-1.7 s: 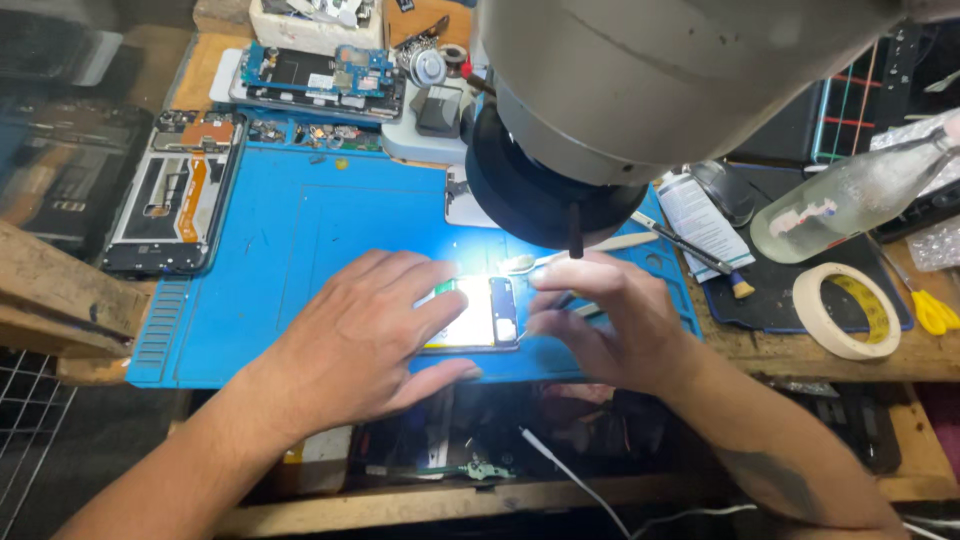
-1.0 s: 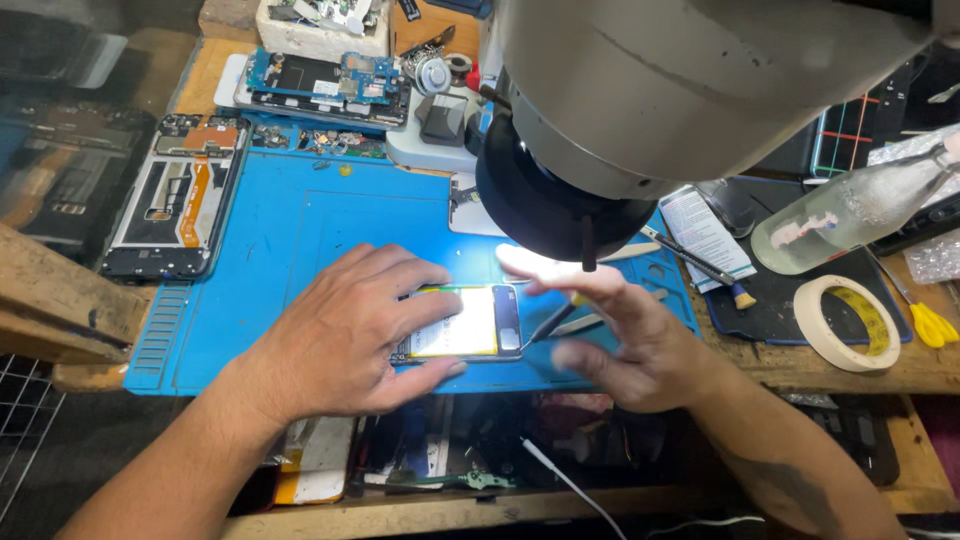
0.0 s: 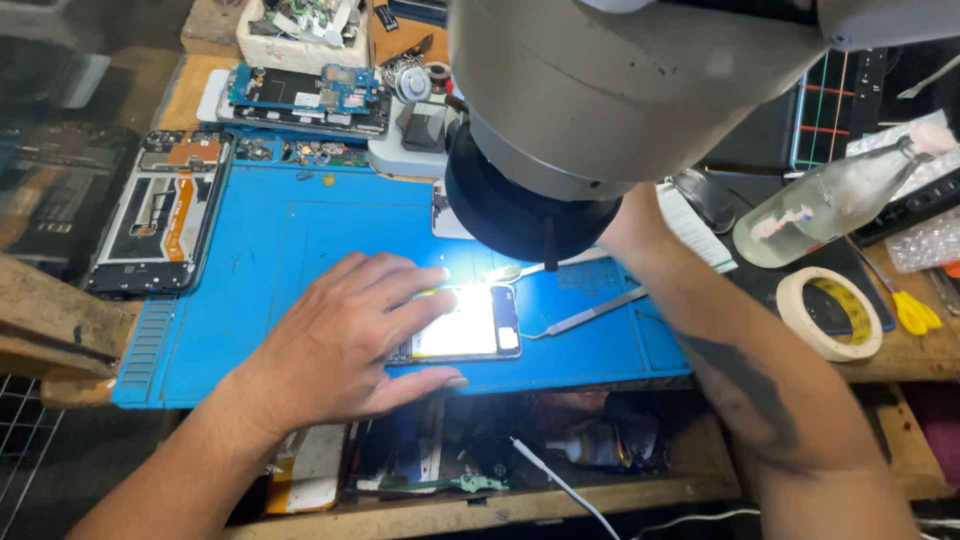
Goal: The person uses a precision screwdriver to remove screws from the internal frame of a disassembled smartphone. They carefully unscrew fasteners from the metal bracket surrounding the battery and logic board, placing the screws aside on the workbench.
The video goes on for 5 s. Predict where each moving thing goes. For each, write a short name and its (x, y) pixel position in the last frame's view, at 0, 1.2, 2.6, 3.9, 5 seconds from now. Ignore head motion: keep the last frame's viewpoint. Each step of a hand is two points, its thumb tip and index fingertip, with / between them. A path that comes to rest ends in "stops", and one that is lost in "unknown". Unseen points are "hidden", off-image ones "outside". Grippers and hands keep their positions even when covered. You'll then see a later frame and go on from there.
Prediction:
precision screwdriver with yellow cap: hidden hidden (559, 313) (555, 335) (537, 330)
left hand: (453, 381)/(446, 304) (458, 373)/(442, 307) (480, 352)/(473, 341) (496, 417)/(467, 351) (491, 415)/(466, 357)
right hand: (545, 186)/(543, 127) (532, 210)/(537, 177) (566, 317)/(596, 282) (558, 346)/(579, 289) (516, 378)/(536, 293)

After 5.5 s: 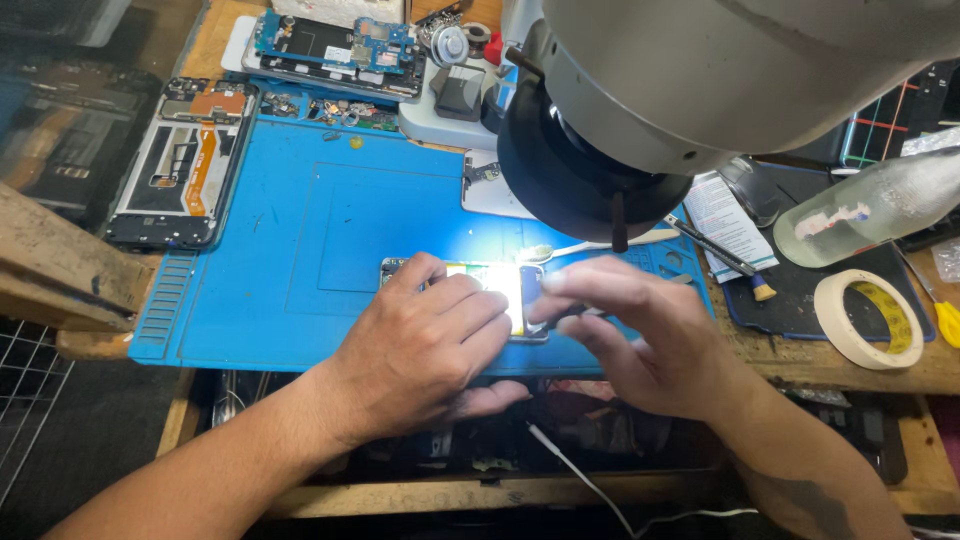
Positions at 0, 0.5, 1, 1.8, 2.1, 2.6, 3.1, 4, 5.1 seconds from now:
opened smartphone with exposed battery: (463, 300) (462, 300) (464, 298) (464, 300) (467, 300) (473, 300) (476, 302) (504, 273) (498, 322)
precision screwdriver with yellow cap: (564, 312) (563, 301) (566, 312) hidden hidden hidden hidden (597, 265) (629, 231)
left hand: (515, 395)/(490, 337) (516, 392)/(491, 334) (515, 387)/(494, 336) (512, 388)/(500, 331) (516, 390)/(506, 327) (466, 362)/(462, 250) (456, 354)/(458, 261) (475, 337)/(411, 134) (529, 350)/(538, 286)
right hand: (559, 325)/(565, 269) (551, 331)/(566, 268) (533, 346)/(564, 271) (537, 329)/(556, 292) (549, 329)/(553, 291) (732, 460)/(717, 428) (716, 473)/(711, 432) (543, 307)/(512, 292) (628, 245)/(627, 220)

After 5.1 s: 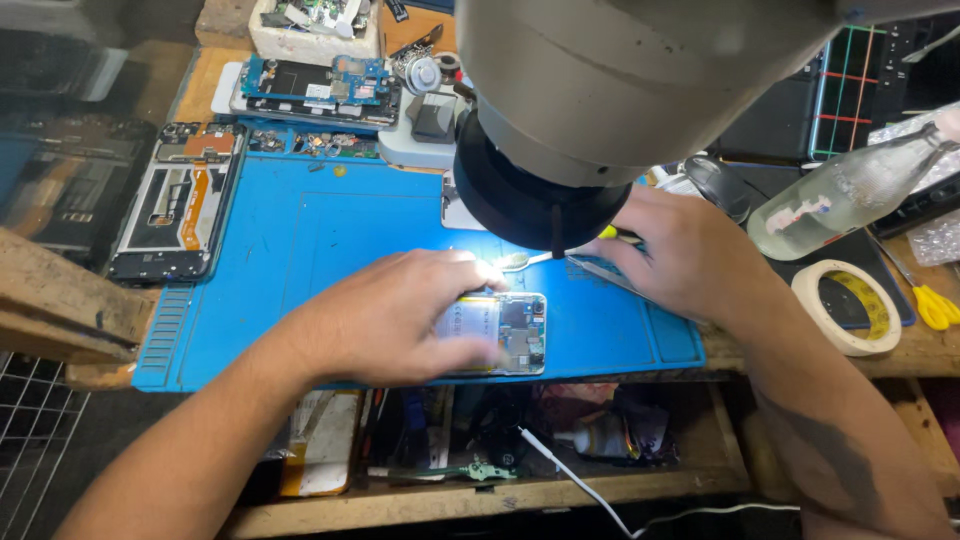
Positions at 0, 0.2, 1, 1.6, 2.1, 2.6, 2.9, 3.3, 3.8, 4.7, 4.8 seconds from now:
opened smartphone with exposed battery: (462, 333) (459, 334) (454, 340) (454, 340) (454, 340) (461, 337) (458, 328) (454, 319) stops
precision screwdriver with yellow cap: (588, 237) hidden hidden hidden hidden (600, 253) (625, 270) (591, 305) (580, 310) (580, 305) (582, 303)
logic board cover bracket with yellow sticker: hidden hidden hidden (451, 219) (448, 220) (521, 279) (533, 269) (511, 310) (499, 314) stops
left hand: (492, 358)/(500, 296) (487, 392)/(494, 296) (431, 244)/(418, 205) (438, 240)/(439, 226) (437, 243)/(437, 218) (492, 385)/(486, 291) (483, 375)/(499, 294) (484, 370)/(512, 329) (477, 372)/(489, 315) (475, 370)/(511, 313) (472, 370)/(510, 313)
right hand: (588, 251)/(586, 227) (502, 186)/(503, 152) (466, 190)/(464, 145) (468, 228)/(457, 178) (462, 246)/(449, 196) (548, 279)/(542, 226) (563, 306)/(558, 252) (547, 352)/(539, 301) (537, 359)/(521, 307) (547, 315)/(525, 294) (550, 313)/(526, 292)

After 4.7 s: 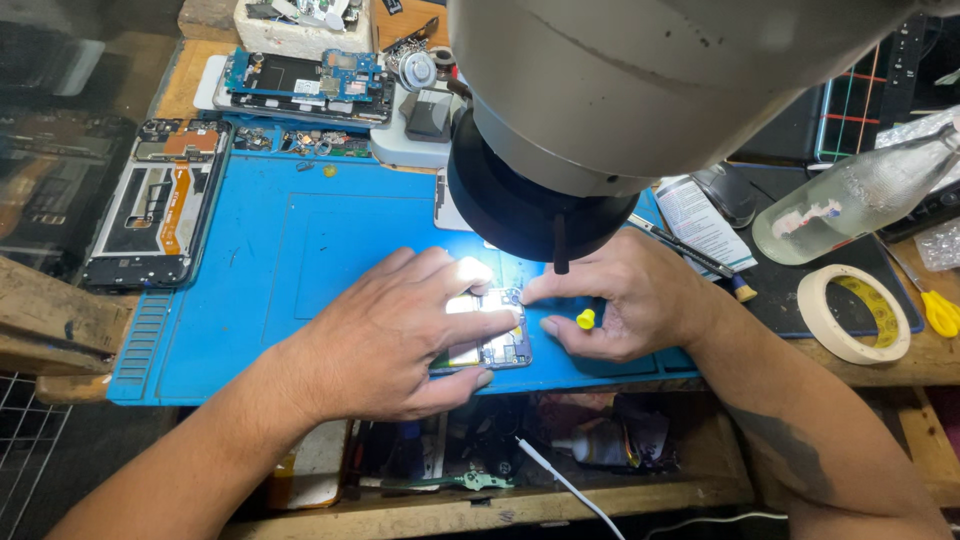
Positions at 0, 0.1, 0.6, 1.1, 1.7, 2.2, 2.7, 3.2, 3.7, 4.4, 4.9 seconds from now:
precision screwdriver with yellow cap: (588, 315) (590, 312) (584, 315) (578, 346) (581, 327) (604, 335) (645, 184) hidden hidden (569, 253) (576, 253)
left hand: (478, 381)/(516, 323) (474, 381)/(514, 322) (473, 381)/(514, 322) (475, 383)/(510, 325) (473, 382)/(516, 323) (474, 381)/(509, 344) (504, 415)/(510, 340) (506, 404)/(506, 338) (551, 511)/(536, 432) (535, 430)/(527, 385) (489, 317)/(473, 285)
right hand: (552, 325)/(531, 303) (555, 322)/(532, 300) (551, 319)/(523, 294) (553, 325)/(523, 297) (530, 356)/(542, 333) (565, 353)/(541, 346) (615, 175)/(595, 146) (554, 211)/(560, 185) (556, 217)/(565, 196) (573, 244)/(567, 189) (585, 252)/(599, 184)

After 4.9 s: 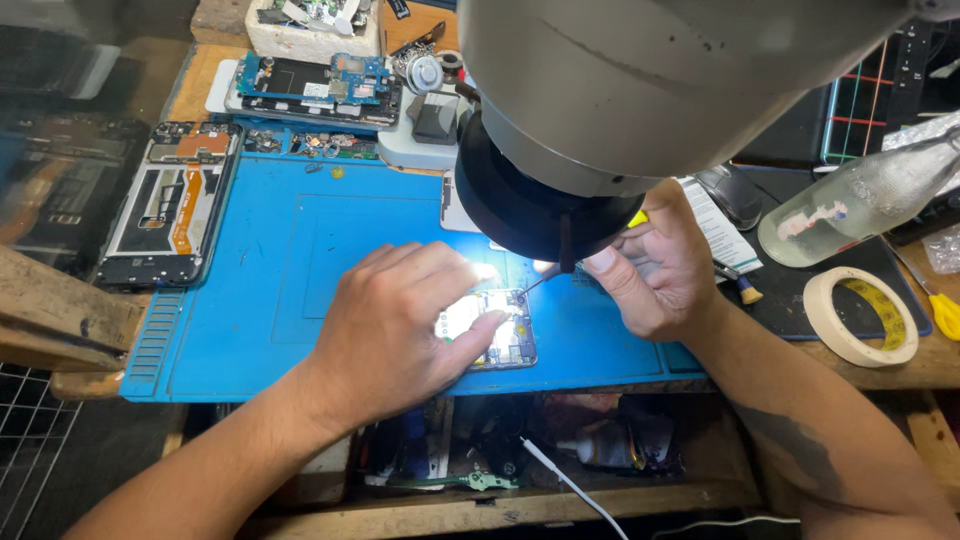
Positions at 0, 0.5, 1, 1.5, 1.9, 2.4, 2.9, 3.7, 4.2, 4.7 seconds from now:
precision screwdriver with yellow cap: (583, 253) (571, 263) (577, 262) (562, 264) (556, 265) (531, 266) hidden hidden hidden hidden
left hand: (496, 317)/(480, 285) (500, 311)/(485, 309) (511, 338)/(491, 299) (521, 428)/(519, 350) (517, 429)/(519, 349) (513, 428)/(516, 353) (509, 425)/(514, 346) (511, 424)/(510, 348) (511, 426)/(508, 344) (522, 424)/(508, 350)
right hand: (592, 253)/(607, 185) (585, 258)/(602, 191) (582, 268)/(610, 212) (576, 259)/(586, 226) (572, 260)/(566, 226) (559, 252)/(547, 249) (531, 273)/(542, 235) (533, 270)/(530, 249) (571, 231)/(567, 217) (559, 218)/(564, 201)

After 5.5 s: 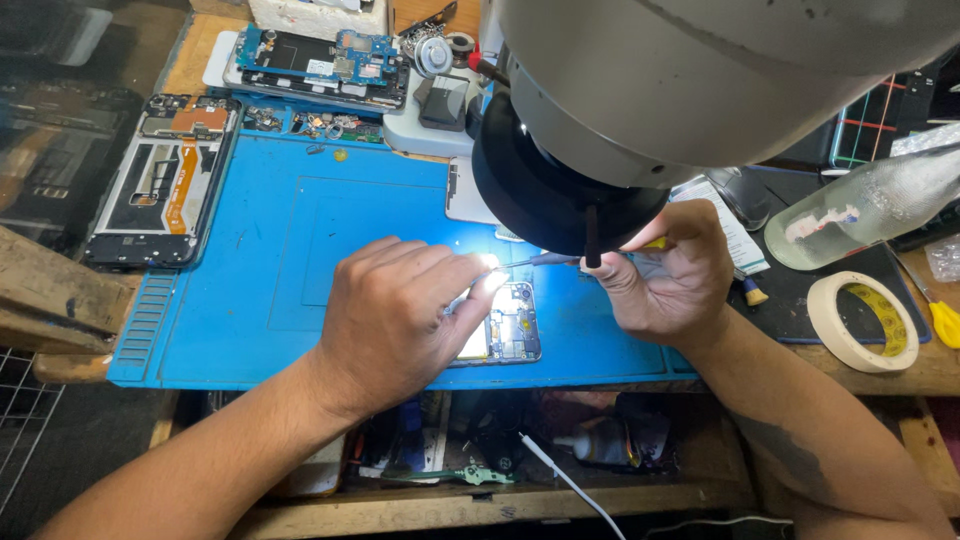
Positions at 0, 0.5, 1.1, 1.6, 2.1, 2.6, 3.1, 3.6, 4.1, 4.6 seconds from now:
precision screwdriver with yellow cap: (578, 256) (569, 277) (572, 278) (566, 271) (582, 290) (576, 295) (571, 299) (562, 284) (561, 287) (570, 285)
left hand: (491, 289)/(483, 278) (497, 297)/(466, 303) (522, 338)/(479, 308) (515, 431)/(520, 359) (513, 417)/(522, 348) (508, 418)/(523, 349) (508, 419)/(523, 351) (508, 418)/(525, 351) stops
right hand: (599, 257)/(640, 229) (572, 287)/(597, 265) (575, 274)/(598, 236) (570, 264)/(587, 253) (583, 293)/(588, 264) (571, 293)/(588, 269) (546, 317)/(558, 264) (561, 299)/(552, 265) (565, 297)/(553, 269) (561, 314)/(561, 276)

